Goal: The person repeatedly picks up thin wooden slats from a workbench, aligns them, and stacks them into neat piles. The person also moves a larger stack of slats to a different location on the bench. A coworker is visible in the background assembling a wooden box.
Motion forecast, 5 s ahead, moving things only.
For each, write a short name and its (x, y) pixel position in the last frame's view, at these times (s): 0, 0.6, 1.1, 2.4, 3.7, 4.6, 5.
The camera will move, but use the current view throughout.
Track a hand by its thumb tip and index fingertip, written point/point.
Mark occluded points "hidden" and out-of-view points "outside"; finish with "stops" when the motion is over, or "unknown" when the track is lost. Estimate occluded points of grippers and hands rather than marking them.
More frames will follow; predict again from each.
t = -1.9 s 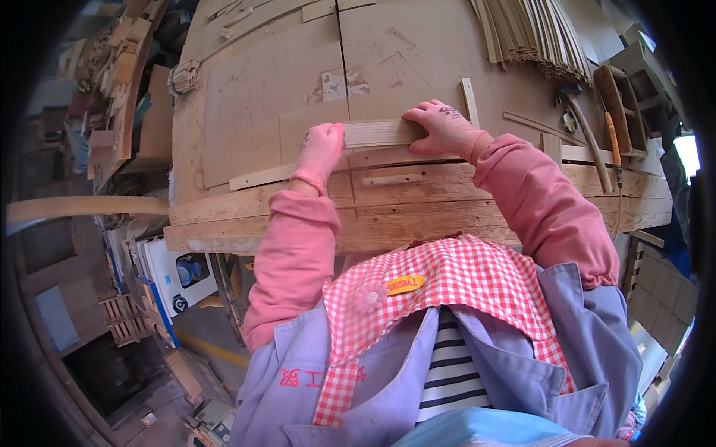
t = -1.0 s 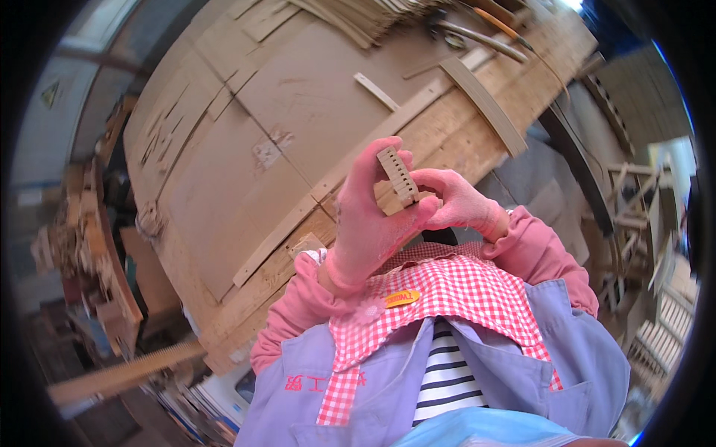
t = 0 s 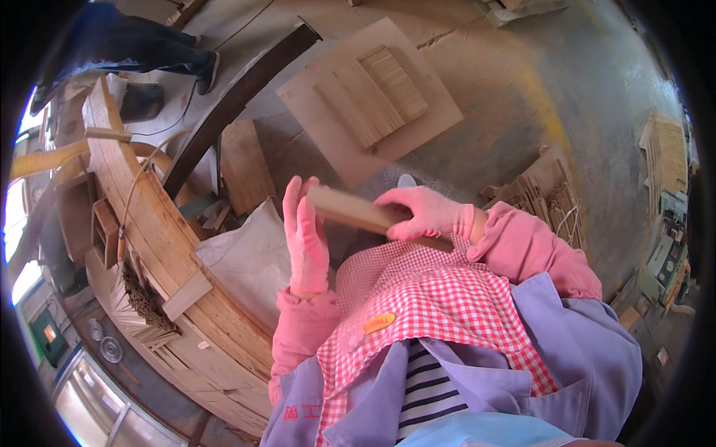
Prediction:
bundle of thin wooden slats: (373, 217) (392, 75) (386, 81) (381, 86) stops
bundle of thin wooden slats: (187, 295) (187, 295) (187, 295) (187, 295) (179, 289) (341, 152) (402, 67)
left hand: (298, 202)/(298, 181) (350, 139)/(331, 128) (353, 139)/(335, 126) (346, 134)/(334, 129) (312, 299)/(299, 289) (339, 169)/(337, 151) (345, 133)/(326, 127)
right hand: (392, 234)/(380, 205) (395, 93)/(409, 78) (388, 96)/(400, 79) (391, 91)/(401, 77) (202, 272)/(188, 253) (371, 188)/(368, 152) (409, 95)/(421, 76)

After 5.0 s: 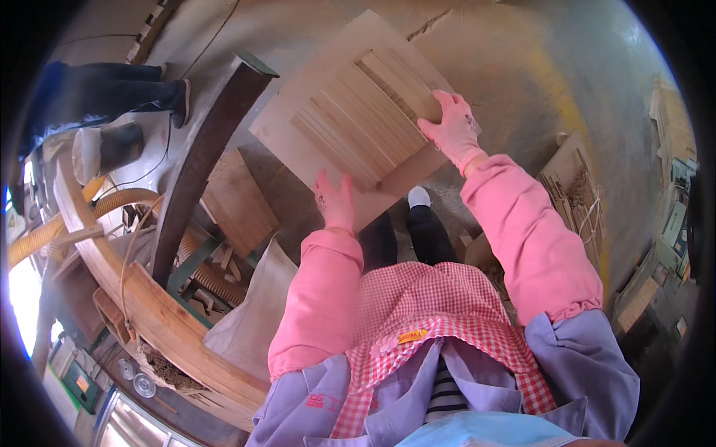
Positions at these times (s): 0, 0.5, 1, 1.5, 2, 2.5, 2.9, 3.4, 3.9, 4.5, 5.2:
bundle of thin wooden slats: (412, 92) (399, 87) (400, 95) stops
small bunch of thin wooden slats: hidden hidden hidden hidden (401, 87) (401, 89) (402, 88) (401, 88) (409, 79) (392, 123) (298, 185)
left hand: (347, 176)/(322, 168) (350, 170)/(325, 163) (348, 169)/(333, 162) (340, 170)/(329, 168) (377, 125)/(371, 102) (391, 112)/(392, 88) (390, 113)/(391, 88) (390, 111)/(392, 88) (400, 100)/(390, 83) (373, 93)/(380, 90) (304, 161)/(307, 166)
right hand: (422, 123)/(435, 94) (408, 110)/(418, 84) (406, 110)/(411, 93) (407, 98)/(408, 98) (404, 99)/(407, 98) (406, 100)/(408, 98) (408, 98)/(410, 98) (405, 98)/(412, 97) (415, 91)/(421, 88) (407, 137)/(402, 131) (349, 213)/(354, 217)

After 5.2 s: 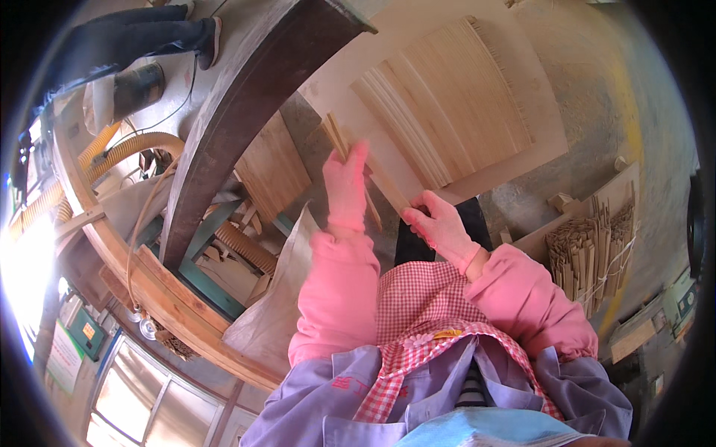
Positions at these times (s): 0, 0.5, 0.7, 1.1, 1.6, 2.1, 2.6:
small bunch of thin wooden slats: (350, 168) (344, 100) (346, 96) (345, 97) (439, 170) (509, 70) (493, 77)
single thin wooden slat: (383, 186) (398, 146) (392, 136) stops
left hand: (362, 140)/(364, 144) (366, 101)/(357, 107) (367, 98)/(355, 108) (360, 97)/(352, 110) (423, 110)/(429, 114) (464, 130)/(455, 125) (463, 121)/(453, 115)
right hand: (407, 213)/(410, 216) (425, 194)/(422, 201) (423, 186)/(421, 196) (418, 194)/(415, 207) (446, 201)/(448, 168) (523, 95)/(523, 82) (502, 108)/(509, 90)

